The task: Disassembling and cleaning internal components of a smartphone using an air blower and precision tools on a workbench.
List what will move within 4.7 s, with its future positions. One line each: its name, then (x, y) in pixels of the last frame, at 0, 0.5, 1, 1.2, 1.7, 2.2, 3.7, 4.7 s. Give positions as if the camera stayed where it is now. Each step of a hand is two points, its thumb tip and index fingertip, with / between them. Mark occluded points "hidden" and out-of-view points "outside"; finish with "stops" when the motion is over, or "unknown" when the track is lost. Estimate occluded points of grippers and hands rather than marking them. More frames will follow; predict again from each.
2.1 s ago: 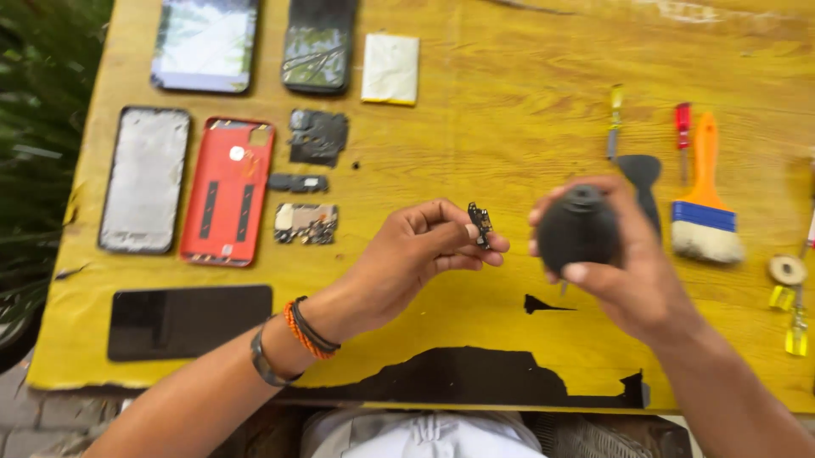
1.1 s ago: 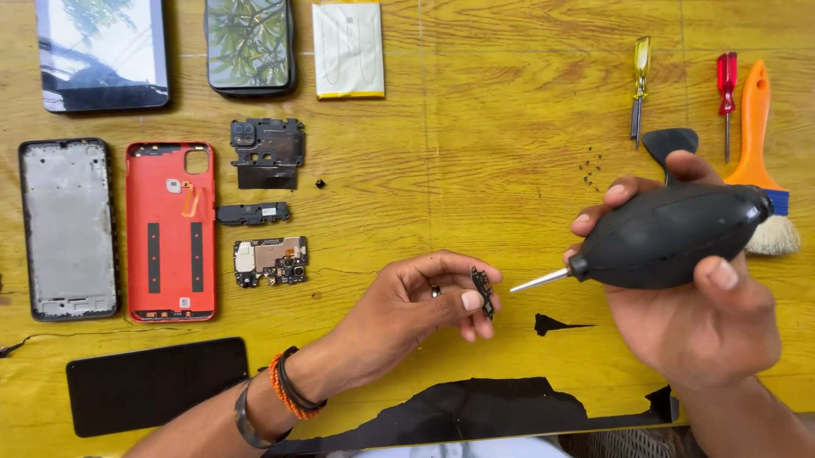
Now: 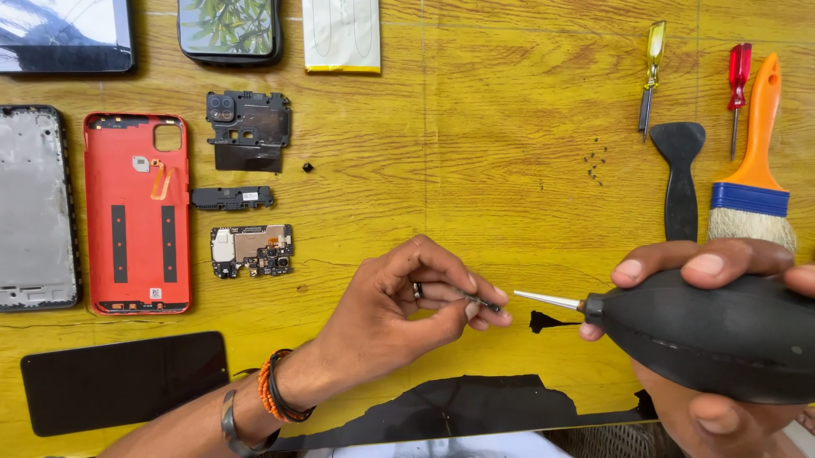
black rubber air blower: (716, 335) (697, 386) (680, 387) (676, 382) (663, 369) (650, 374) (647, 398) (650, 383)
left hand: (474, 307)/(466, 295) (478, 317)/(481, 303) (471, 311)/(464, 303) (472, 304)/(463, 299) (468, 305)/(460, 301) (467, 310)/(457, 309) (468, 317)/(461, 315) (469, 323)/(464, 321)
right hand: (720, 402)/(791, 280) (679, 445)/(751, 343) outside/(719, 362) (646, 454)/(716, 351) (606, 421)/(670, 331) (604, 425)/(654, 321) (598, 414)/(605, 338) (625, 387)/(619, 332)

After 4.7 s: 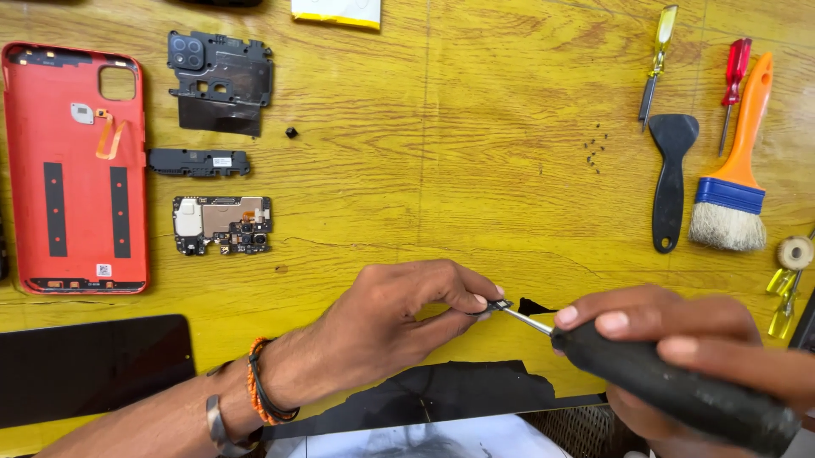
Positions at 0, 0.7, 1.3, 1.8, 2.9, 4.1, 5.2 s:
black rubber air blower: (669, 382) (694, 368) (689, 386) (699, 376) (698, 388) (654, 200) (605, 215)
small narrow circuit board: (494, 307) (490, 299) (496, 306) (489, 301) (493, 305) (465, 244) (467, 252)
left hand: (477, 313)/(473, 311) (477, 304)/(467, 302) (481, 312)/(473, 310) (477, 307)/(465, 305) (483, 312)/(469, 310) (466, 253)/(456, 247) (470, 259)/(450, 259)
right hand: (646, 386)/(634, 328) (640, 413)/(693, 315) (628, 394)/(649, 322) (621, 392)/(736, 322) outside/(718, 337) (734, 155)/(661, 140) (696, 160)/(604, 165)

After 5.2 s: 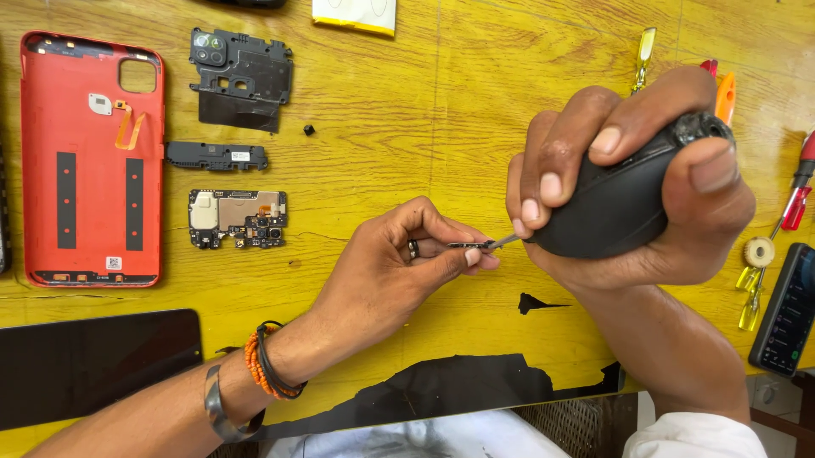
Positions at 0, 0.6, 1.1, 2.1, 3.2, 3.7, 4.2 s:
black rubber air blower: (616, 197) (616, 195) (601, 178) (606, 208) (602, 192) (602, 213) (609, 216)
right hand: (697, 146)/(612, 156) (691, 144)/(609, 152) (669, 123)/(596, 132) (652, 156)/(593, 164) (670, 137)/(605, 153) (640, 152)/(585, 170) (642, 159)/(588, 171)

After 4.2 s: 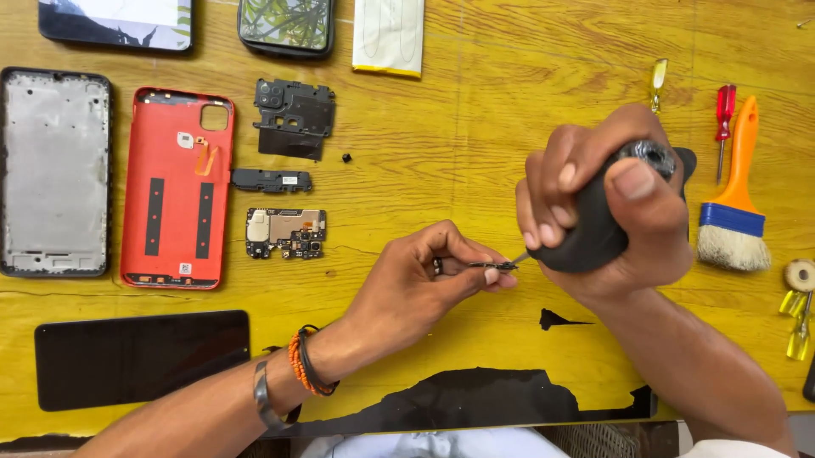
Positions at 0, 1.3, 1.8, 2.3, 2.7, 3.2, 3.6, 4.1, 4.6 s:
black rubber air blower: (596, 223) (605, 218) (607, 228) (612, 232) (613, 234) (612, 228) (623, 226) (620, 240) (613, 226)
right hand: (617, 173)/(578, 186) (651, 171)/(598, 175) (646, 176)/(597, 190) (640, 175)/(596, 196) (635, 180)/(587, 200) (639, 181)/(584, 192) (655, 180)/(602, 188) (651, 193)/(595, 195) (639, 176)/(584, 185)

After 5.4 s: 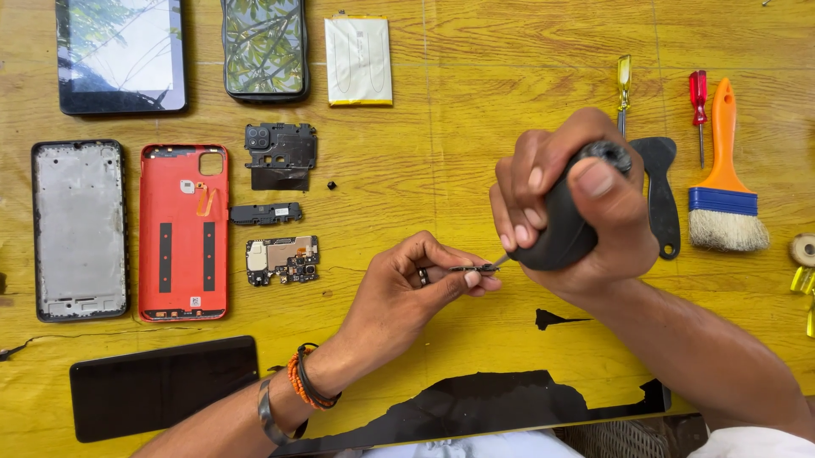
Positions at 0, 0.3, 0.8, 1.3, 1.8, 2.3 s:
black rubber air blower: (563, 223) (555, 252) (537, 270) (507, 269) (515, 276) (520, 283)
left hand: (471, 275)/(453, 277) (466, 266)/(458, 253) (475, 279)/(481, 261) (482, 290)/(480, 278) (484, 291)/(488, 274) (486, 298)/(486, 276)
right hand: (582, 175)/(545, 185) (582, 238)/(539, 220) (542, 264)/(505, 252) (505, 265)/(478, 256) (508, 269)/(485, 269) (507, 277)/(489, 276)

